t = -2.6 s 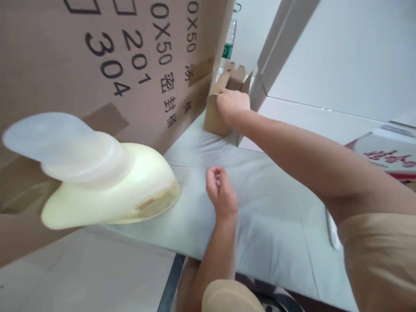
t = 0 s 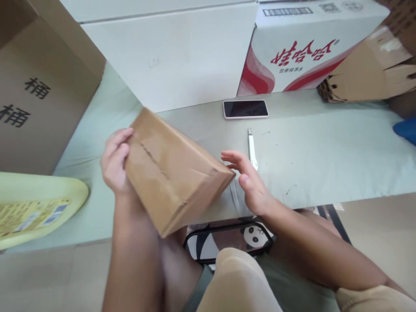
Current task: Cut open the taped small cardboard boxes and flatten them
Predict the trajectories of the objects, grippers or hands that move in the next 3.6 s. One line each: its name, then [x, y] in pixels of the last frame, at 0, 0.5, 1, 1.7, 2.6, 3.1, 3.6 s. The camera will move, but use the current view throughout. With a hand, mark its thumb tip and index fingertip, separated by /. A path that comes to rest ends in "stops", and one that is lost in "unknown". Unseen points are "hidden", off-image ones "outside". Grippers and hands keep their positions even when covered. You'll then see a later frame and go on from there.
small brown cardboard box: [174, 172] [191, 135] [215, 167] [208, 183] [208, 185] [207, 188] [207, 189]
white utility knife: [252, 149] [252, 149] [252, 149] [252, 149] [270, 145] [226, 180] [229, 173]
right hand: [234, 177]/[220, 157] [225, 192]/[211, 149] [239, 167]/[226, 152] [234, 174]/[221, 159] [255, 175]/[257, 158] [226, 191]/[212, 173] [227, 184]/[215, 170]

